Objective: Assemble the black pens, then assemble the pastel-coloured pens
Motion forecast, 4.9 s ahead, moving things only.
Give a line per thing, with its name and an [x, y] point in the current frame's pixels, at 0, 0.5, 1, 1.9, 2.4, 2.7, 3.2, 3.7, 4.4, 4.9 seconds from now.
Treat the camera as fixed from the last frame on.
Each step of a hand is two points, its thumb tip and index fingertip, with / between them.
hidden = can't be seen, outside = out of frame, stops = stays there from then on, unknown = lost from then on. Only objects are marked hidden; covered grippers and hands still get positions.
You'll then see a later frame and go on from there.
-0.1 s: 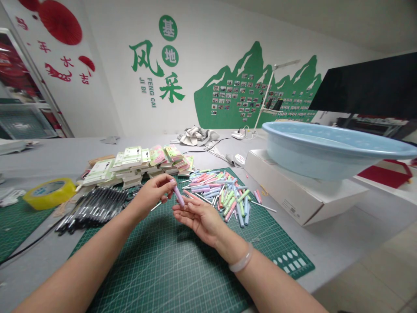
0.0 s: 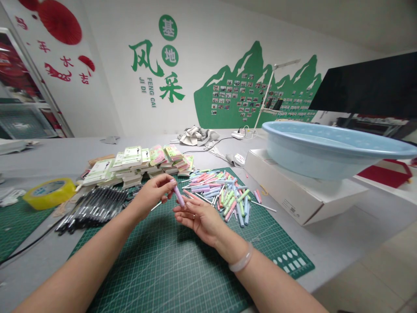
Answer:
purple pen barrel: [179, 197] [178, 196] [180, 202] [186, 199] [183, 203] stops
white pen refill: [159, 203] [160, 202] [164, 197] [170, 187] [172, 181] [178, 186] stops
left hand: [178, 182]/[176, 187] [177, 182]/[174, 188] [184, 188]/[180, 191] [172, 186]/[171, 187] [172, 178]/[172, 177] [180, 187]/[181, 189] stops
right hand: [186, 204]/[182, 197] [183, 207]/[180, 202] [185, 204]/[180, 199] [187, 202]/[187, 201] [184, 207]/[183, 204] [183, 208]/[182, 206] [184, 206]/[182, 207] [184, 205]/[181, 205] [185, 205]/[180, 210] [184, 206]/[180, 210]

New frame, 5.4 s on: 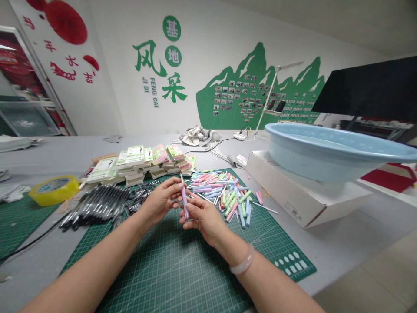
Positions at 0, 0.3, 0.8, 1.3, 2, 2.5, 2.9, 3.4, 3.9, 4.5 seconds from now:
purple pen barrel: [185, 203] [182, 197] [181, 197] [187, 204] [194, 201] [203, 197] [196, 206] [203, 200] [186, 212] [210, 197]
white pen refill: [182, 182] [176, 180] [176, 180] [176, 182] [181, 202] [182, 202] [183, 202] [182, 201] [180, 197] [182, 207]
left hand: [185, 186]/[185, 186] [179, 182]/[179, 181] [178, 182]/[178, 181] [178, 182]/[179, 181] [181, 202]/[182, 197] [183, 201]/[185, 198] [183, 201]/[185, 197] [182, 199]/[184, 194] [190, 200]/[188, 200] [185, 210]/[178, 212]
right hand: [188, 204]/[181, 204] [187, 209]/[182, 194] [183, 216]/[180, 195] [189, 204]/[185, 198] [199, 195]/[197, 195] [198, 200]/[195, 200] [195, 211]/[189, 211] [199, 201]/[192, 197] [186, 210]/[179, 207] [199, 195]/[199, 196]

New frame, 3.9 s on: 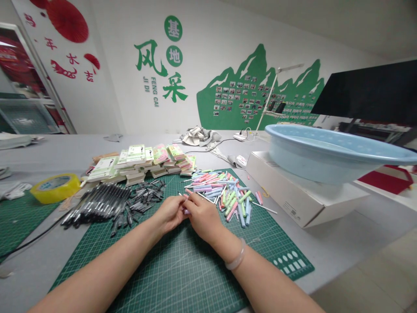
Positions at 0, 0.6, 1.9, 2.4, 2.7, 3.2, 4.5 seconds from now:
purple pen barrel: [187, 210] [211, 196] stops
white pen refill: [182, 196] [184, 206] [181, 217] stops
left hand: [191, 199]/[189, 199] [186, 209]/[180, 211] [188, 193]/[191, 193] [187, 194]/[190, 194] [192, 197]/[192, 191] stops
right hand: [188, 209]/[181, 206] [200, 194]/[200, 195] [197, 197]/[196, 194] [196, 196]/[194, 195] [197, 195]/[195, 195] stops

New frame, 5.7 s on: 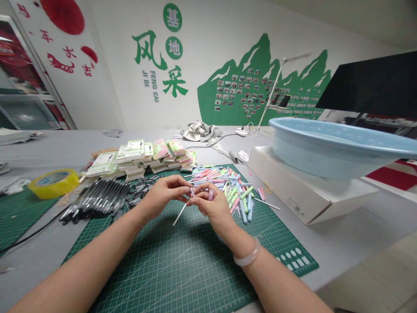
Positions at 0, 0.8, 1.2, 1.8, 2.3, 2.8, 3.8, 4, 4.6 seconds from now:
white pen refill: [180, 214] [180, 214] [180, 214] [180, 214] [180, 214] [180, 177] [182, 177] stops
left hand: [190, 190]/[191, 189] [190, 190]/[190, 188] [191, 193]/[192, 191] [189, 184]/[194, 184] [182, 209]/[180, 210] [180, 177]/[180, 177] [185, 179]/[185, 178] stops
right hand: [191, 200]/[197, 193] [192, 197]/[196, 194] [193, 197]/[196, 195] [194, 193]/[196, 190] [196, 191]/[198, 190] [196, 192]/[197, 191] [193, 196]/[192, 192] stops

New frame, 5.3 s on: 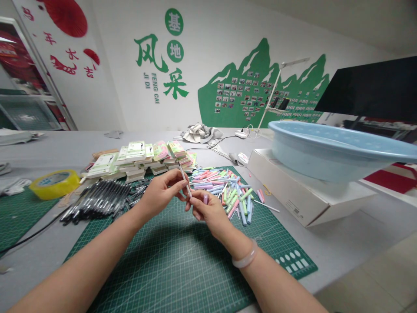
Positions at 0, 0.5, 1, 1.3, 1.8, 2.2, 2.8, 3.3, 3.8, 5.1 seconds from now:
white pen refill: [185, 180] [186, 181] [188, 181] [187, 183] [184, 184] [183, 185] [182, 185] [182, 184] [179, 181] [174, 170]
left hand: [188, 183]/[189, 184] [191, 186]/[191, 187] [191, 188]/[192, 189] [192, 192]/[191, 192] [189, 193]/[191, 193] [189, 194]/[191, 194] [188, 192]/[189, 191] [189, 192]/[188, 190] [185, 185]/[184, 184] [184, 178]/[183, 177]
right hand: [192, 198]/[188, 199] [192, 199]/[188, 197] [193, 196]/[189, 200] [194, 195]/[189, 200] [191, 202]/[194, 197] [190, 203]/[195, 197] [192, 206]/[197, 198] [191, 206]/[197, 198] [196, 203]/[196, 197] [192, 200]/[189, 193]

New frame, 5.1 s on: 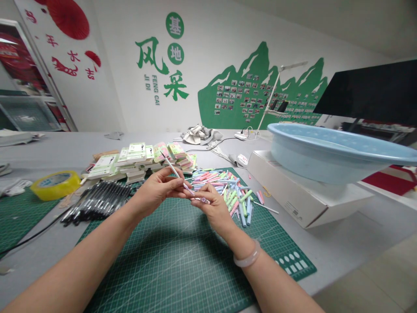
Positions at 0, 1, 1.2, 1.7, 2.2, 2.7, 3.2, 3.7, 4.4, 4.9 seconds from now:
purple pen barrel: [203, 200] [203, 195] [201, 194] [202, 190] [201, 192] [199, 193] stops
white pen refill: [175, 171] [174, 171] [178, 175] [179, 176] [179, 178] [178, 178] [179, 179] [177, 180] [174, 177] [178, 180]
right hand: [193, 201]/[190, 194] [205, 189]/[205, 190] [204, 189]/[205, 190] [207, 187]/[206, 188] [202, 189]/[202, 188] [199, 191]/[199, 188] stops

